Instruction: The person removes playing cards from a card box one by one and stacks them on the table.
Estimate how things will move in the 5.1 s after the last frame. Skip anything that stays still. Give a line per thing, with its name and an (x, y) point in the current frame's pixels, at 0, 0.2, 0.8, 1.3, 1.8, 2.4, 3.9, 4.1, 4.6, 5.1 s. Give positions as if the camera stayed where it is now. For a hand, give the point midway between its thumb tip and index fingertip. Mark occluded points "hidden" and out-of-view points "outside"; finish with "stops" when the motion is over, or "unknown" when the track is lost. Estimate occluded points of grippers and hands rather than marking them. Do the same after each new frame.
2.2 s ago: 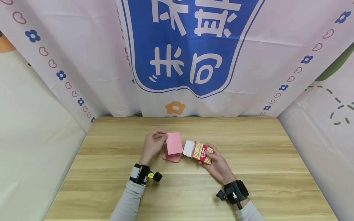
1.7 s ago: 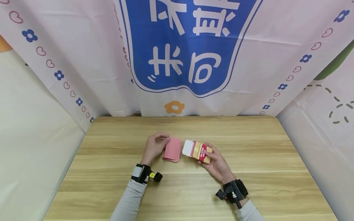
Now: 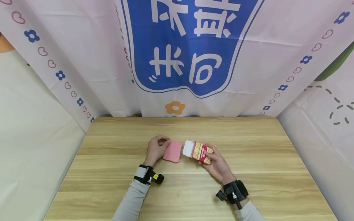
pink-backed playing card: hidden hidden hidden hidden (194, 148) (192, 149) (179, 144) (176, 142) (174, 148) (173, 150)
left hand: (165, 140) (164, 139) (179, 143) (187, 151) (186, 153) (185, 153) (166, 136) (164, 133) (165, 136) (165, 139)

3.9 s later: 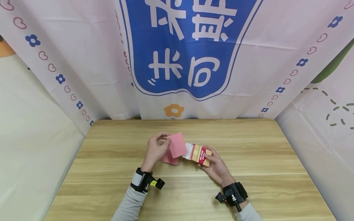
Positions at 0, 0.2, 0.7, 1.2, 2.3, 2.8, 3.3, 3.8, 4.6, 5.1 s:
pink-backed playing card: (178, 145) (175, 143) (173, 149) (173, 151) stops
left hand: (166, 138) (163, 135) (164, 138) (165, 141) (165, 144) (165, 143) (170, 142) (183, 149) (186, 154) (184, 153)

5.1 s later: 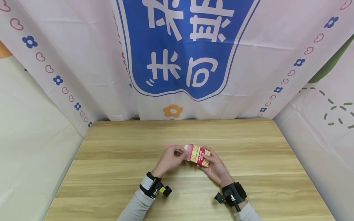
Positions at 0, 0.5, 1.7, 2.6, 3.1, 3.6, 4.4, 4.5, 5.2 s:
pink-backed playing card: (189, 152) (184, 148) (169, 147) (171, 152) (172, 153) (171, 154) (171, 150) stops
left hand: (183, 154) (173, 148) (159, 139) (165, 143) (165, 144) (165, 144) (167, 142) (168, 142) (184, 153)

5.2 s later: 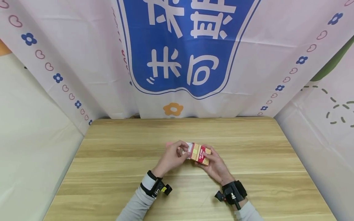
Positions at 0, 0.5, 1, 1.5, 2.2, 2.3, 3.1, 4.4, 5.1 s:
pink-backed playing card: hidden (191, 149) (189, 149) (185, 148) (178, 144) (176, 144) (174, 150) stops
left hand: (184, 152) (184, 154) (180, 153) (170, 147) (163, 140) (161, 139) (165, 141) (164, 143) (165, 140)

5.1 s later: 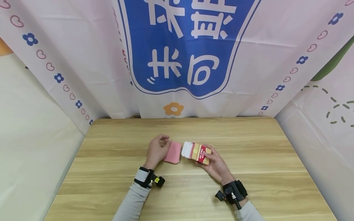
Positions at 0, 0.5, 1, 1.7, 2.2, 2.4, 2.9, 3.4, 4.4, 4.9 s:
pink-backed playing card: hidden hidden hidden (192, 150) (190, 148) (186, 145) (176, 145) (175, 149) stops
left hand: (166, 140) (181, 144) (185, 151) (183, 153) (174, 148) (168, 144) (162, 137) (165, 138) (166, 142) (166, 142)

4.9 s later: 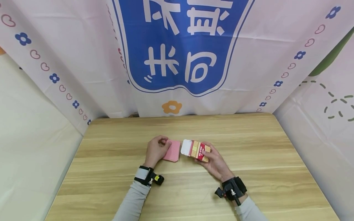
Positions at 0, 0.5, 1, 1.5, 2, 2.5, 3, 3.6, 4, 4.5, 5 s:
pink-backed playing card: hidden hidden hidden hidden (191, 147) (190, 148) (190, 148) (187, 147) (184, 146) (175, 143) (170, 147)
left hand: (165, 141) (163, 139) (167, 137) (183, 145) (184, 151) (184, 151) (183, 154) (175, 150) (169, 145) (160, 136) (161, 137)

